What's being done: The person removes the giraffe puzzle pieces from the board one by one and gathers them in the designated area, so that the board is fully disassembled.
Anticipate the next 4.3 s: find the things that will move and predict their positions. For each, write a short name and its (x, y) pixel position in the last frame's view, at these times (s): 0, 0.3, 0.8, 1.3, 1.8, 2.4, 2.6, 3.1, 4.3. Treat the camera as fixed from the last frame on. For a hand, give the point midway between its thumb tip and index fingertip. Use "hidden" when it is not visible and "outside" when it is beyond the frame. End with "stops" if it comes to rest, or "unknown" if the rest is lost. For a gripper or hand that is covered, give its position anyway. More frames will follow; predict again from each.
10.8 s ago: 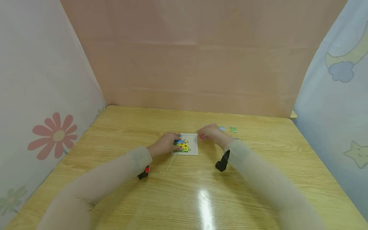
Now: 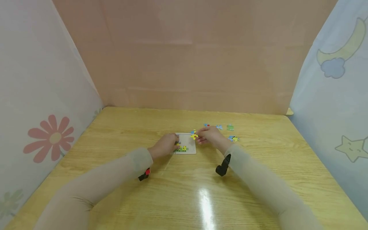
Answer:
yellow and blue spotted puzzle piece: hidden (207, 131) (220, 134) (220, 139) stops

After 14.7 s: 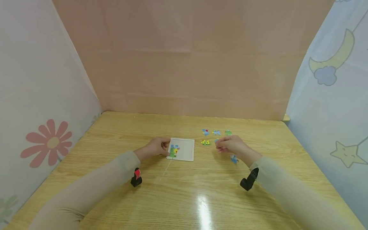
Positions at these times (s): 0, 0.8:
right hand: (219, 145) (184, 148)

